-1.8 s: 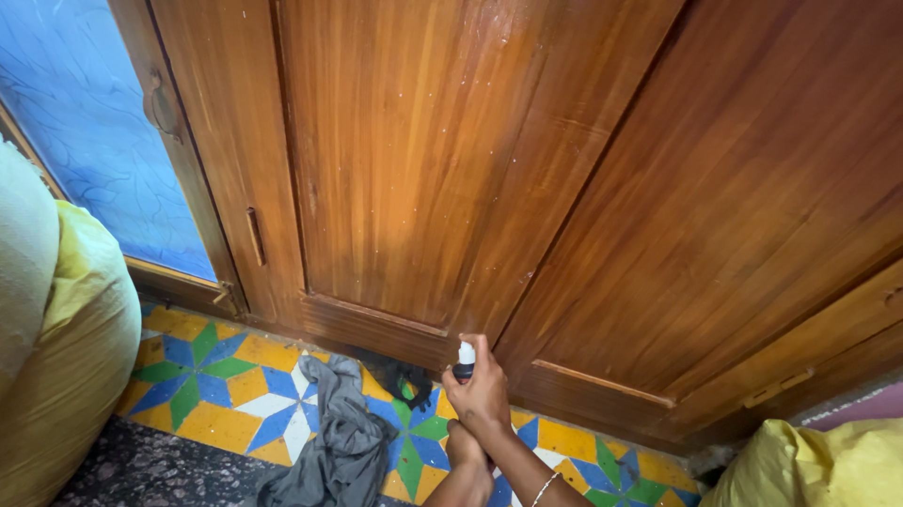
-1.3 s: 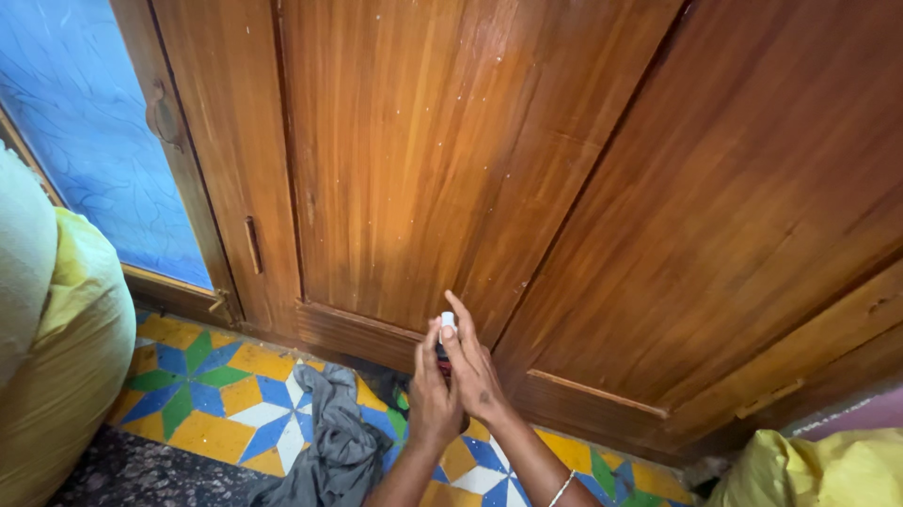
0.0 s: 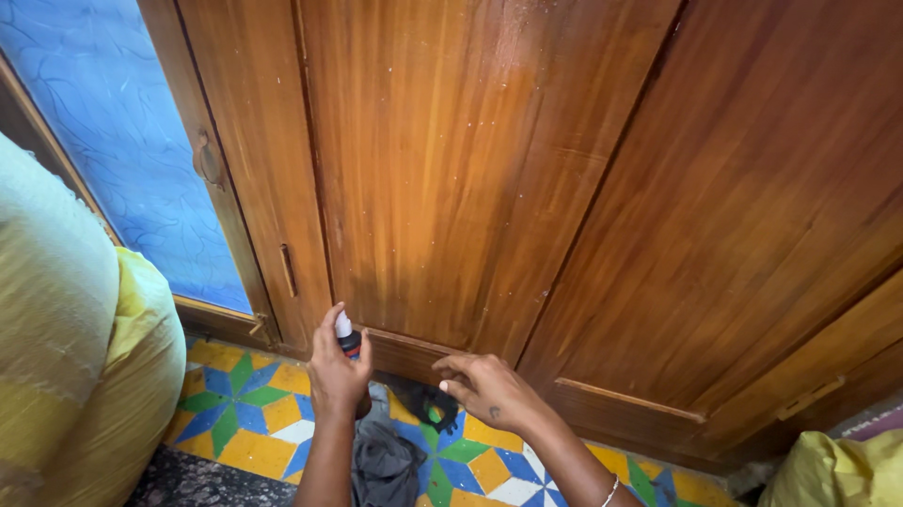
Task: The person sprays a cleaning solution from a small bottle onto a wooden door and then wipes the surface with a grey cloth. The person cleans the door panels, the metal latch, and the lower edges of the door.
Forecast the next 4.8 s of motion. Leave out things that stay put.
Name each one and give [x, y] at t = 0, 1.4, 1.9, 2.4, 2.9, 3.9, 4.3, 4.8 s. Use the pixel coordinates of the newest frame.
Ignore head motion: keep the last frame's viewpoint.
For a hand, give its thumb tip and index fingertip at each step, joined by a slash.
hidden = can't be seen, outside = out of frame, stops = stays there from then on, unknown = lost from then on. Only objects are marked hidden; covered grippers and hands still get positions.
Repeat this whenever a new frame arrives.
small dark spray bottle with white nozzle: [351, 355] [327, 358] [339, 365] [342, 364] [346, 363] [371, 368] [376, 369] [393, 373]
left hand: [363, 332]/[337, 304] [335, 329]/[304, 304] [347, 340]/[318, 315] [348, 333]/[315, 311] [346, 330]/[312, 315] [371, 335]/[342, 323] [380, 332]/[350, 319] [397, 337]/[371, 322]
right hand: [443, 386]/[438, 366] [454, 387]/[449, 372] [462, 389]/[456, 369] [558, 303]/[589, 227] stops

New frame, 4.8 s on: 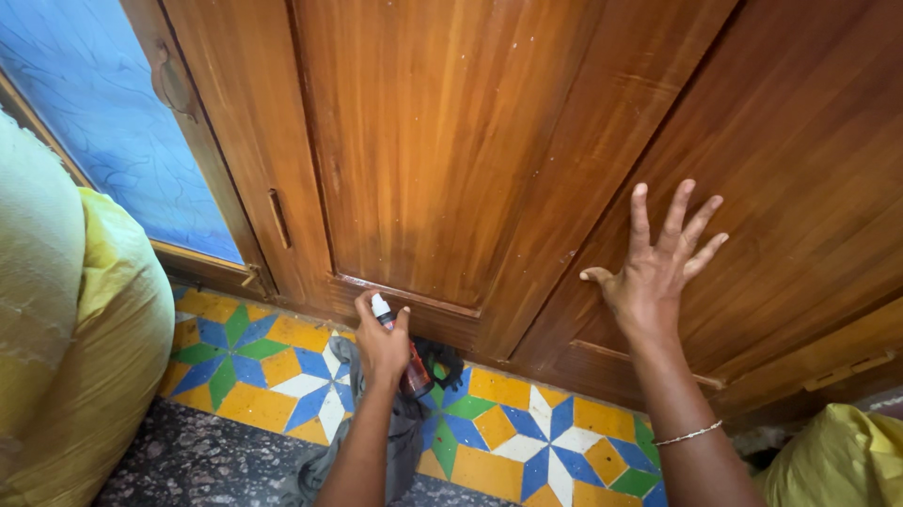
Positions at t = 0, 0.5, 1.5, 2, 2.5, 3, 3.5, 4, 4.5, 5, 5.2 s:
small dark spray bottle with white nozzle: [401, 345] [413, 349] [442, 353] [455, 357] [453, 356] [453, 361] [454, 361] [452, 362] [430, 321] [490, 284] [520, 284]
left hand: [405, 307]/[376, 289] [421, 312]/[392, 293] [460, 328]/[438, 293] [475, 328]/[455, 298] [471, 330]/[460, 297] [471, 341]/[461, 308] [472, 347]/[466, 311] [470, 346]/[463, 313] [446, 289]/[406, 254] [507, 238]/[465, 205] [544, 252]/[498, 194]
right hand: [583, 275]/[639, 185] [583, 273]/[640, 184] [583, 274]/[639, 187] [582, 274]/[637, 187] [582, 273]/[639, 186] [584, 274]/[640, 187] [584, 274]/[640, 186] [582, 273]/[641, 185] [584, 268]/[636, 185] [503, 327]/[524, 220] [526, 322]/[540, 201]

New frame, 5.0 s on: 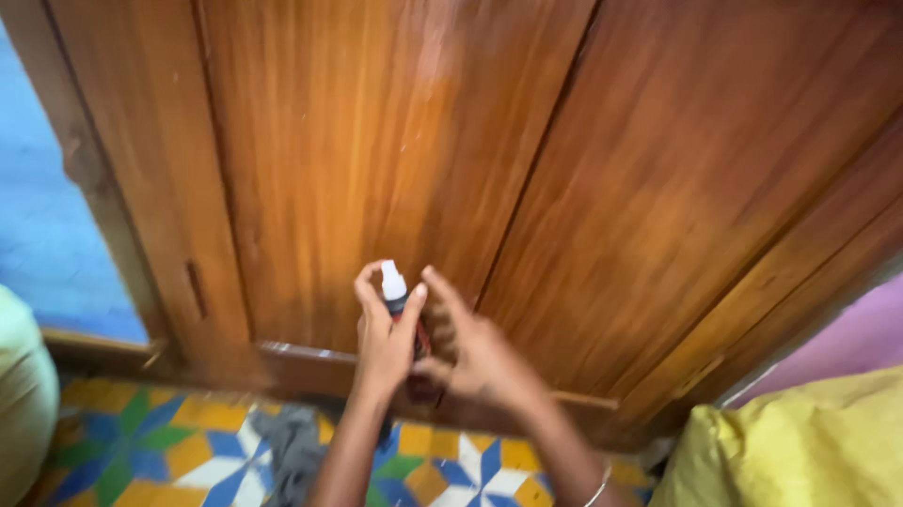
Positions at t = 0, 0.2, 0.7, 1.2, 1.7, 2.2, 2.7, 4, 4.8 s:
small dark spray bottle with white nozzle: [408, 331] [427, 326] [501, 302] [569, 291] [733, 309] [855, 308] [804, 292] [859, 275] [869, 307]
left hand: [418, 290]/[382, 265] [444, 298]/[404, 255] [502, 339]/[477, 261] [522, 286]/[497, 259] [712, 174]/[756, 109] outside outside outside outside
right hand: [420, 366]/[431, 273] [436, 358]/[434, 258] [529, 285]/[593, 180] [657, 308]/[735, 207] [818, 293]/[789, 178] [823, 251]/outside [757, 238]/[890, 204] [850, 217]/outside [869, 247]/outside

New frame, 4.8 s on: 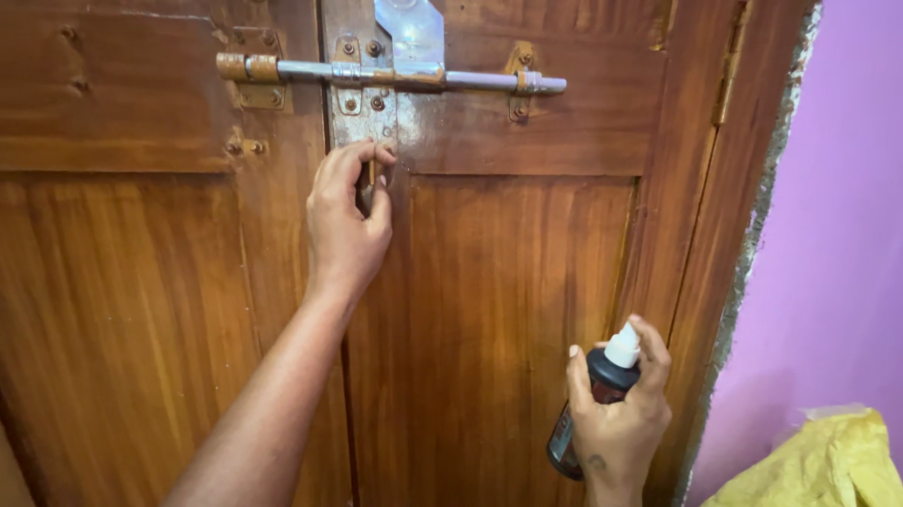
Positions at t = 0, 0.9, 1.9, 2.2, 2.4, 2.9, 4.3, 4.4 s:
small dark spray bottle with white nozzle: [595, 403] [614, 400] [614, 409] [581, 407] [564, 408] [521, 418] [501, 431] [499, 436]
left hand: [374, 181]/[382, 160] [373, 185]/[381, 160] [373, 198]/[387, 168] [374, 201]/[386, 169] [373, 202]/[387, 170] [371, 207]/[385, 170] [368, 217]/[382, 177] [369, 218]/[383, 179]
right hand: [576, 352]/[639, 319] [598, 350]/[659, 315] [601, 360]/[648, 334] [565, 360]/[617, 330] [546, 359]/[599, 326] [496, 377]/[540, 333] [469, 401]/[494, 352] [465, 407]/[484, 359]

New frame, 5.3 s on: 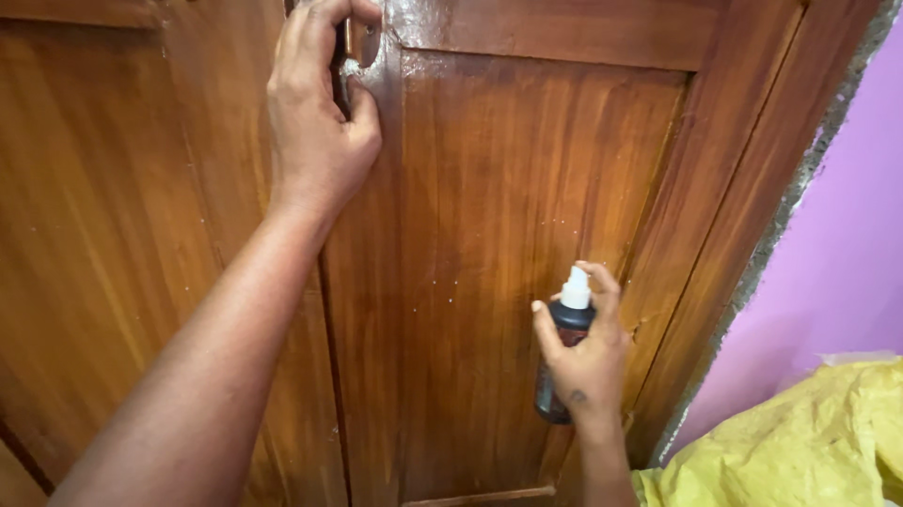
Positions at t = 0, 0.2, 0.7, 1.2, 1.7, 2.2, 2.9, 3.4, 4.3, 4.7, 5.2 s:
small dark spray bottle with white nozzle: [564, 346] [616, 349] [655, 349] [667, 355] [644, 360] [621, 383] [577, 449] [558, 468] [497, 476] [491, 476] [534, 474]
left hand: [347, 85]/[360, 28] [366, 87]/[349, 21] unknown
right hand: [542, 306]/[584, 266] [595, 300]/[646, 270] [641, 301]/[694, 273] [649, 311]/[699, 280] [624, 321]/[662, 283] [603, 342]/[648, 312] [557, 401]/[613, 369] [535, 414]/[587, 381] [467, 430]/[502, 383] [460, 435]/[490, 384] [514, 430]/[558, 387]

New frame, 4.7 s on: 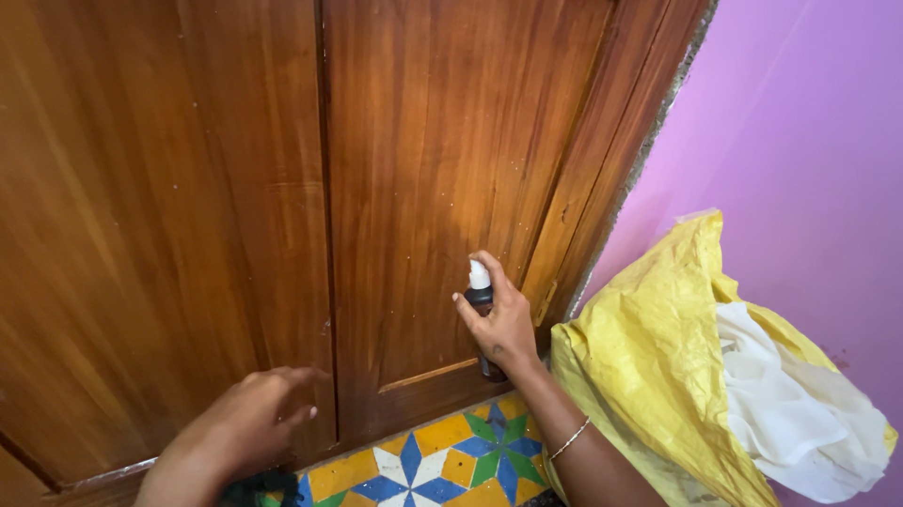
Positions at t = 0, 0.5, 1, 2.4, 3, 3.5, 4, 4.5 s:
small dark spray bottle with white nozzle: [485, 318] [510, 316] [521, 324] [521, 343] [486, 335] [462, 343] [432, 367] [427, 380]
left hand: [310, 413]/[319, 378] [306, 409]/[312, 372] [305, 408]/[314, 368] [286, 403]/[295, 365] [289, 403]/[295, 364] [281, 403]/[289, 366] [279, 403]/[287, 365] [275, 401]/[279, 362]
right hand: [458, 296]/[475, 255] [492, 289]/[520, 253] [508, 294]/[541, 263] [501, 327]/[519, 292] [468, 322]/[477, 279] [439, 332]/[445, 287] [408, 362]/[401, 319] [409, 380]/[396, 338]

